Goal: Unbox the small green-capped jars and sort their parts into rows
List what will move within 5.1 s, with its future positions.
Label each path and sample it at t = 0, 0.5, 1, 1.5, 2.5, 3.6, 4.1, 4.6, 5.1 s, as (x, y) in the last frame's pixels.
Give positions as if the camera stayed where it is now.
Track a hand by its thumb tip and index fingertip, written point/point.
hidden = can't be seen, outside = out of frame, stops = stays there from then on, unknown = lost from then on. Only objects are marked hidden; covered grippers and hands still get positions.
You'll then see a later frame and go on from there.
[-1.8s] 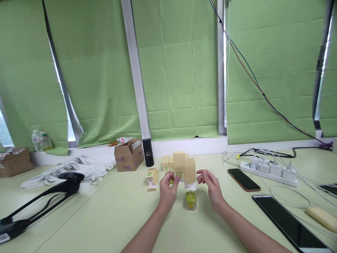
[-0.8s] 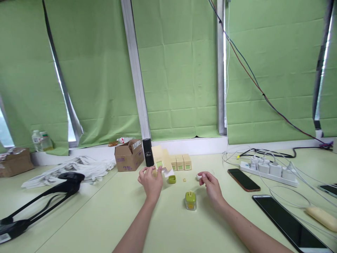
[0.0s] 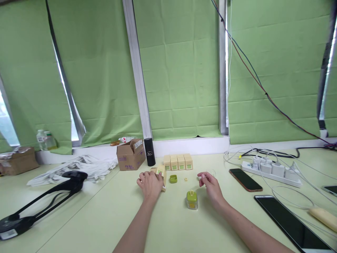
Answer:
green jar cap: (192, 196) (192, 196) (192, 196) (192, 196) (191, 184) (193, 181) (191, 183) stops
clear jar body with yellow label: (192, 204) (192, 204) (192, 204) (192, 204) (194, 188) (197, 183) (196, 184) stops
left hand: (159, 173)/(155, 176) (161, 178)/(158, 172) (161, 178)/(158, 174) (162, 173)/(163, 168) (178, 181)/(182, 181) (185, 182)/(187, 179) stops
right hand: (201, 173)/(199, 178) (201, 173)/(198, 178) (200, 173)/(198, 177) (197, 175)/(197, 179) (194, 191)/(191, 183) (195, 189)/(195, 173) (193, 191)/(194, 175) (190, 190)/(190, 180) (191, 190)/(190, 180)

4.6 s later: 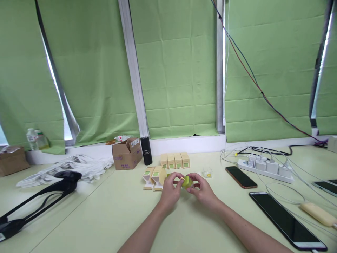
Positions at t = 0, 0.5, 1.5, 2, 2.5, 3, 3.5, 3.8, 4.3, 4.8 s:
green jar cap: (186, 182) (186, 182) (174, 175) stops
clear jar body with yellow label: (191, 184) (191, 184) (191, 175) (204, 162) (220, 164) (216, 171) (214, 171) stops
left hand: (183, 179)/(184, 180) (182, 178)/(183, 180) (174, 172)/(170, 175) stops
right hand: (187, 189)/(187, 178) (187, 189)/(187, 179) (194, 177)/(192, 171) (209, 162)/(205, 162) (220, 167)/(220, 160) (221, 178)/(217, 166) (218, 176)/(213, 165) (215, 175)/(210, 168) (214, 173)/(211, 173) (215, 173)/(211, 172)

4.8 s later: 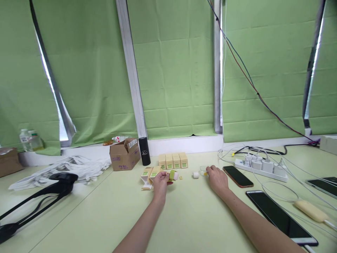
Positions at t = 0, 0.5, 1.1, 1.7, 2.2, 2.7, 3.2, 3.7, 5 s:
green jar cap: (172, 175) (172, 175) (172, 176) (172, 176) (175, 179) (186, 172) (181, 175) (180, 178) (180, 180)
white jar insert: (176, 176) (176, 176) (176, 176) (175, 176) (179, 180) (186, 178) (186, 176) (183, 178) (183, 180)
left hand: (171, 173)/(168, 175) (171, 173)/(168, 176) (171, 174)/(168, 176) (172, 175)/(170, 176) (175, 177)/(173, 180) (172, 172)/(172, 178) (176, 174)/(174, 172) (182, 179)/(181, 174) (182, 179)/(184, 175)
right hand: (213, 173)/(209, 172) (212, 172)/(209, 167) (218, 175)/(211, 168) (194, 175)/(185, 168) (185, 182)/(177, 176) (190, 172)/(188, 174) (183, 177)/(185, 174) (187, 182)/(182, 176) (187, 182)/(181, 175)

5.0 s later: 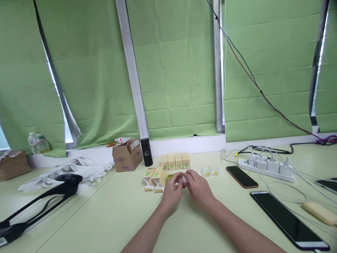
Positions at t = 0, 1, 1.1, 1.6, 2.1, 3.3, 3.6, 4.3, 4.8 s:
left hand: (184, 179)/(186, 175) (182, 176)/(180, 173) (182, 176)/(179, 173) (183, 183)/(181, 183) (183, 179)/(183, 172) (184, 181)/(185, 176) (185, 179)/(185, 175) stops
right hand: (190, 182)/(183, 176) (187, 179)/(187, 171) (185, 178)/(189, 174) (183, 178)/(186, 175) (188, 181)/(184, 176) (190, 183)/(182, 176) (191, 184)/(182, 175) (189, 180)/(184, 174) (189, 177)/(186, 174)

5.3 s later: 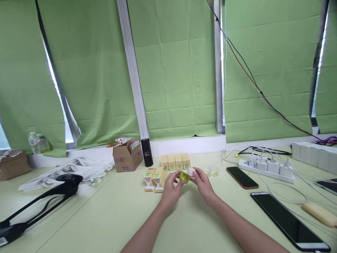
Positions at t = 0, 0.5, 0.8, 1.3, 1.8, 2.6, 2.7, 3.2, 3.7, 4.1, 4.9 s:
green jar cap: (184, 177) (180, 174) stops
white jar insert: (191, 171) (194, 169) (194, 171) (194, 165) (191, 172) stops
left hand: (184, 180)/(182, 172) (179, 177)/(177, 169) stops
right hand: (194, 170)/(190, 170) (197, 168)/(193, 168) (192, 173)/(193, 167) (194, 168)/(194, 160) (195, 174)/(189, 168) (200, 179)/(197, 175) (201, 178)/(197, 175) (202, 176)/(197, 176) (195, 177)/(190, 169) (195, 175)/(192, 173) (198, 174)/(194, 169)

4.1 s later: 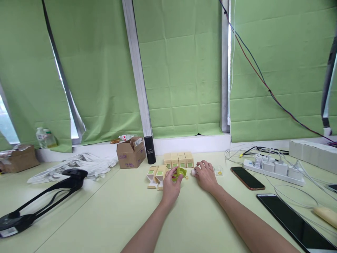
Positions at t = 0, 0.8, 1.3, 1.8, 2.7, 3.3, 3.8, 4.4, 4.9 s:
green jar cap: (181, 171) (181, 172) (183, 173) (188, 174) (189, 174) (191, 177) (190, 177) (189, 179) (189, 176)
left hand: (181, 174)/(178, 167) (181, 174)/(178, 167) (185, 176)/(180, 168) (187, 177)/(187, 173) (186, 176)/(183, 172) (186, 177)/(188, 174) (185, 176)/(187, 177) (184, 178)/(186, 181) (185, 177)/(185, 173)
right hand: (198, 174)/(195, 171) (201, 173)/(198, 167) (188, 180)/(187, 170) (188, 179)/(191, 171) (190, 179)/(190, 167) (190, 175)/(191, 169) (190, 176)/(189, 172) (189, 177)/(188, 173) (189, 176)/(190, 169)

